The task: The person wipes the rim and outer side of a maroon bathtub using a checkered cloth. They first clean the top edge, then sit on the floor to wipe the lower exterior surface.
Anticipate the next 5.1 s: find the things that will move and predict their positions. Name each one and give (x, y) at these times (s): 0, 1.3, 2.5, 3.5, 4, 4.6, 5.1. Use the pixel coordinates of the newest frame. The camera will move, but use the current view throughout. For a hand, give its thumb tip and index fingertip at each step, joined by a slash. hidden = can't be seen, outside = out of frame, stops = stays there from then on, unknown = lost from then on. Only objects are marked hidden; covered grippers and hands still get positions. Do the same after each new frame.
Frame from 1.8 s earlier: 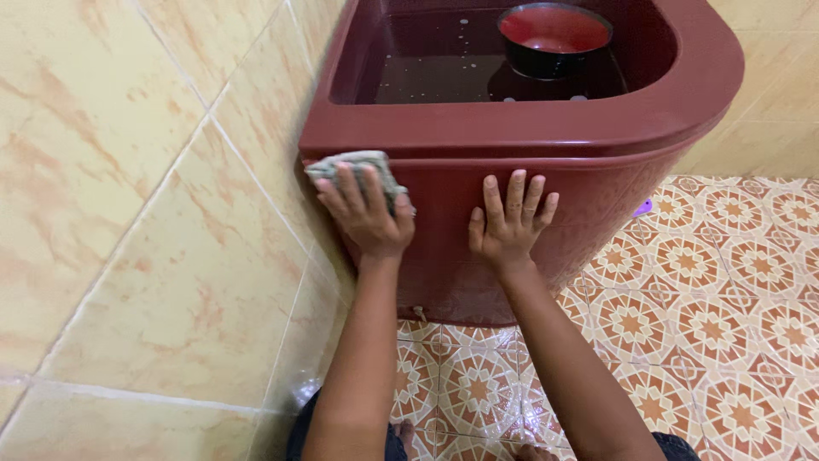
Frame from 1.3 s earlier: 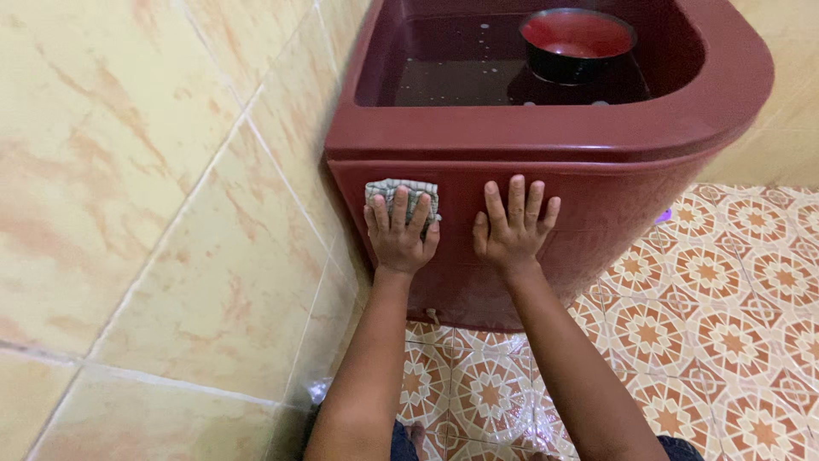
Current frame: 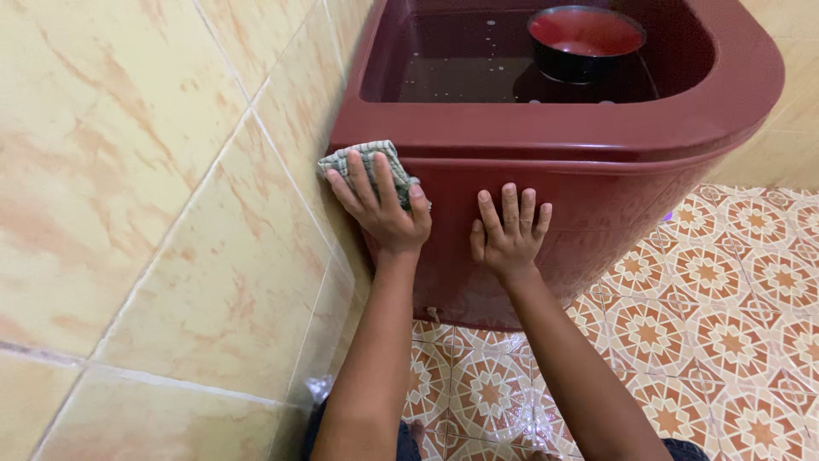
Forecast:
checkered cloth: (367, 175) (391, 182) (409, 224) (468, 234) (514, 233) (545, 235) (535, 240)
left hand: (409, 189)/(376, 157) (430, 200)/(412, 173) (439, 240)/(431, 216) (479, 250)/(489, 229) (492, 263)/(505, 247) (477, 252)/(479, 230) (476, 248)/(481, 227)
right hand: (480, 219)/(484, 189) (477, 221)/(479, 194) (489, 237)/(487, 213) (514, 256)/(515, 234) (517, 262)/(524, 235) (522, 248)/(539, 234) (511, 249)/(529, 233)

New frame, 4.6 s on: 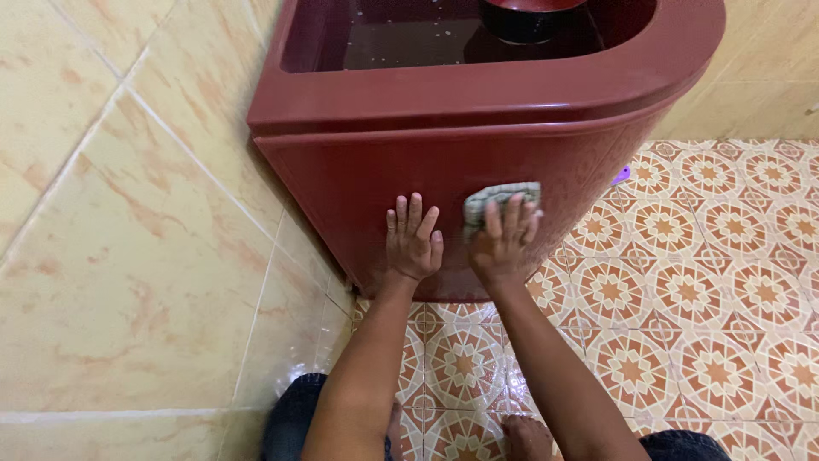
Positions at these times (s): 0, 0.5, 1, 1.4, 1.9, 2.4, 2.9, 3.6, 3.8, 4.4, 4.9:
checkered cloth: (500, 205) (492, 211) (513, 213) (581, 202) (577, 200) (564, 203) (552, 217) (558, 222) (567, 224) (553, 235) (538, 240)
left hand: (434, 229)/(433, 205) (432, 224)/(434, 202) (461, 228)/(468, 205) (470, 232)/(470, 207) (483, 232)/(486, 207) (489, 227)/(494, 202) (489, 236)/(493, 213) (484, 250)/(487, 231) (483, 251)/(485, 232) (469, 259)/(472, 241) (462, 265)/(461, 246)
right hand: (479, 220)/(494, 205) (469, 222)/(484, 204) (488, 224)/(502, 206) (552, 212)/(603, 195) (544, 210)/(588, 192) (530, 218)/(561, 200) (517, 234)/(549, 218) (525, 238)/(556, 222) (546, 234)/(589, 220) (538, 240)/(577, 229) (525, 244)/(564, 238)

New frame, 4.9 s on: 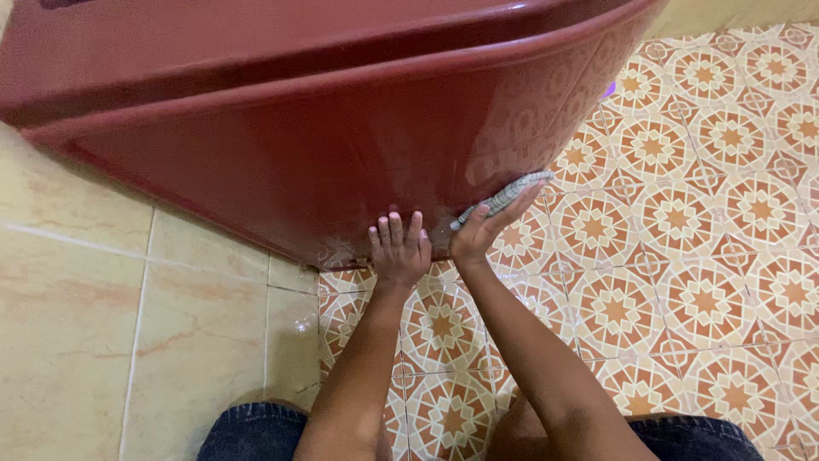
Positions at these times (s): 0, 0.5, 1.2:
checkered cloth: (503, 199) (486, 205) (415, 223)
left hand: (422, 232)/(415, 213) (406, 236)/(384, 221) (418, 258)/(414, 234)
right hand: (487, 207)/(535, 192) (449, 224)/(487, 204) (418, 264)/(421, 232)

